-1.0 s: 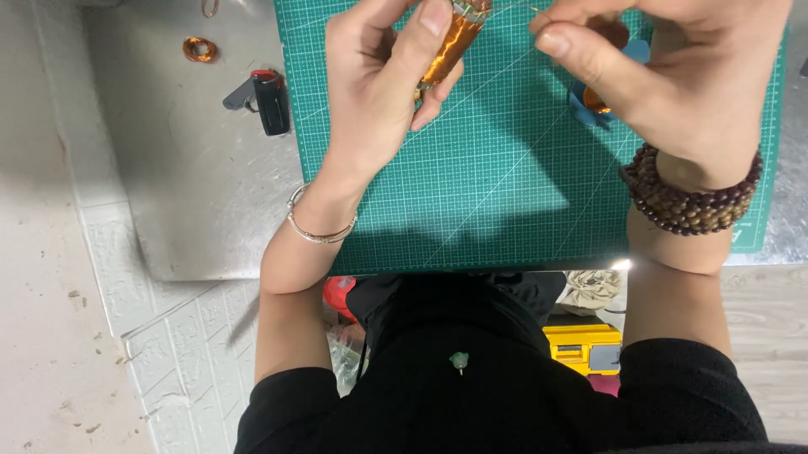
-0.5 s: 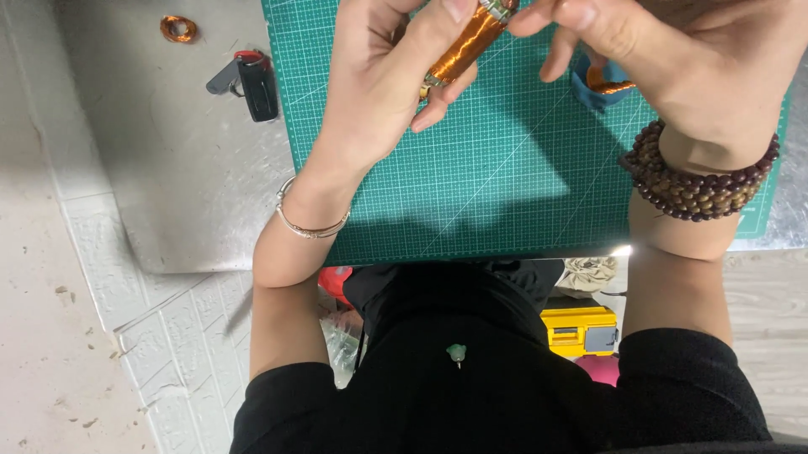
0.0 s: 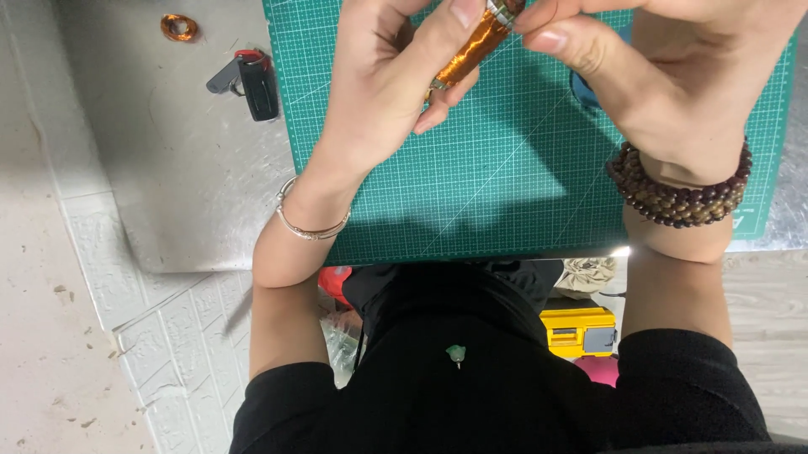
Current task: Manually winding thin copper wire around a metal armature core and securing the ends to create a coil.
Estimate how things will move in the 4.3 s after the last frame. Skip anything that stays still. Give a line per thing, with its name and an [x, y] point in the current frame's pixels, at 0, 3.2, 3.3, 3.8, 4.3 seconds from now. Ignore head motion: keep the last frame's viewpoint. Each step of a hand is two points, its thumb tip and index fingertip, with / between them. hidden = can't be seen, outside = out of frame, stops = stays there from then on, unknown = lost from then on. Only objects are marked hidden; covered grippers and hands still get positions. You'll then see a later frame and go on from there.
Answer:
copper-wound armature core: [475, 47] outside outside [458, 15] [458, 26]
left hand: [474, 5]/outside outside outside outside outside
right hand: [533, 20]/[536, 20] outside outside [495, 0]/[509, 16] outside

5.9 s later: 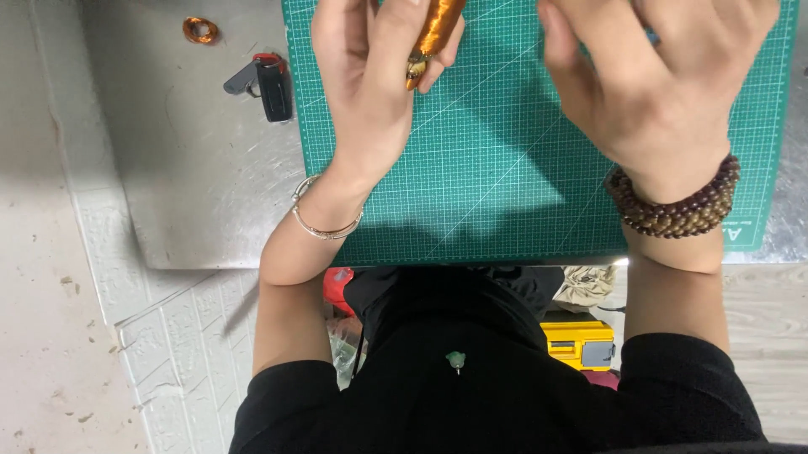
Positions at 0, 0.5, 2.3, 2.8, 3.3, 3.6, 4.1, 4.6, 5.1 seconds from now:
copper-wound armature core: [438, 25] [466, 25] [482, 43] [485, 42] [480, 42] [486, 49] [491, 56] [489, 59] [493, 65]
thin copper wire strand: hidden hidden hidden hidden [557, 6] [549, 26] [542, 32] [532, 44] [542, 49]
left hand: outside outside outside/[490, 11] outside/[497, 0] outside/[478, 30] [481, 2]/[492, 16] [487, 11]/[508, 11] [488, 14]/[505, 27] [491, 18]/[518, 22]

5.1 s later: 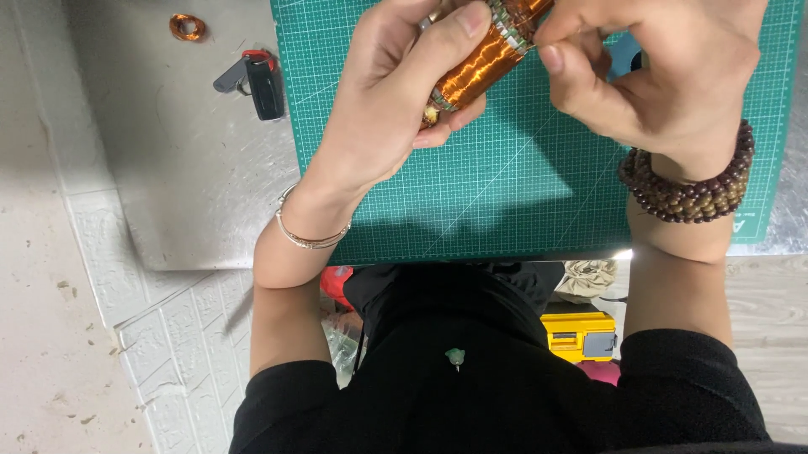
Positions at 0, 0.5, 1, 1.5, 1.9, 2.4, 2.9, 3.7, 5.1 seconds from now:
copper-wound armature core: [481, 66] [483, 68] [481, 67] [485, 67] [485, 68] [485, 69] [486, 68] [486, 65] [447, 21]
thin copper wire strand: [534, 45] [533, 49] [526, 53] [536, 53] [534, 51] [532, 52] [531, 55] [533, 51] [495, 75]
left hand: [477, 16]/[507, 19] [482, 21]/[504, 27] [482, 18]/[506, 22] [484, 22]/[509, 22] [488, 22]/[514, 18] [485, 22]/[505, 22] [485, 20]/[515, 0] [482, 18]/[507, 9] [478, 6]/outside
right hand: [551, 29]/[554, 54] [554, 49]/[544, 60] [549, 47]/[535, 51] [544, 46]/[550, 54] [543, 55]/[542, 57] [547, 56]/[539, 61] [545, 58]/[540, 51] [546, 61]/[543, 58] [502, 17]/[505, 9]

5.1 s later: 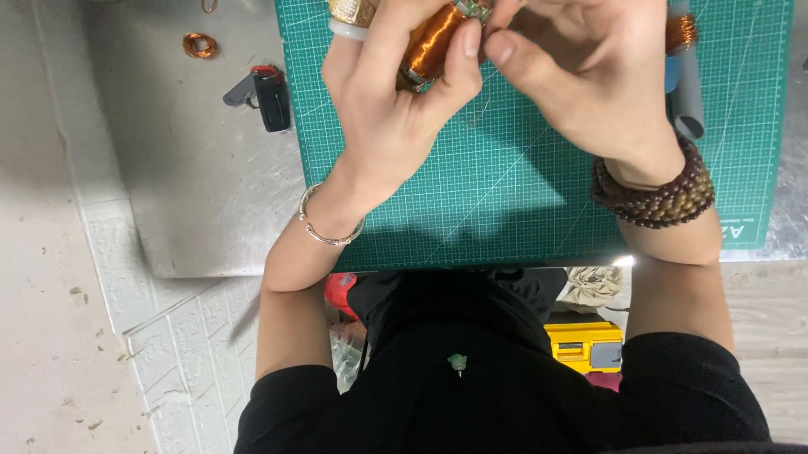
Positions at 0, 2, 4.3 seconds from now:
left hand: [467, 25]/[453, 12] [434, 5]/outside [457, 4]/[442, 49]
right hand: [489, 35]/[493, 27] [481, 18]/[512, 12] [491, 48]/[494, 53]

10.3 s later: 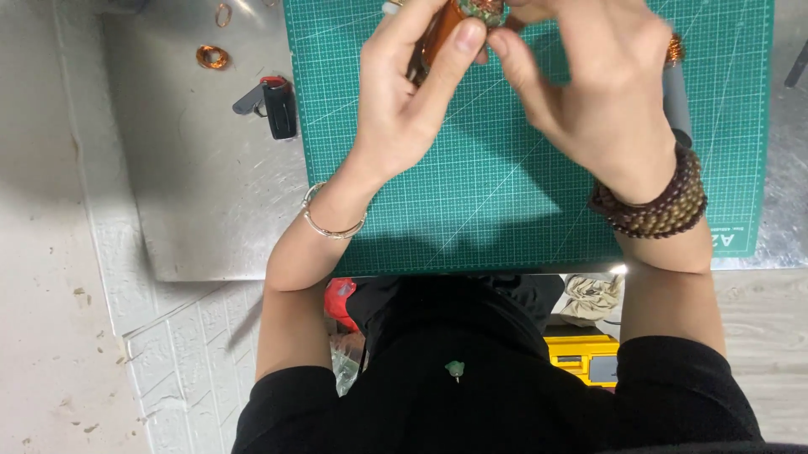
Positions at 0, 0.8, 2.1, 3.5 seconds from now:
copper-wound armature core: [452, 32] [472, 49] [472, 42] [448, 25]
small white spool of golden wire: [393, 6] hidden hidden outside
left hand: [476, 30]/[491, 3] [471, 29]/[499, 2] [462, 29]/[483, 6] [437, 20]/outside

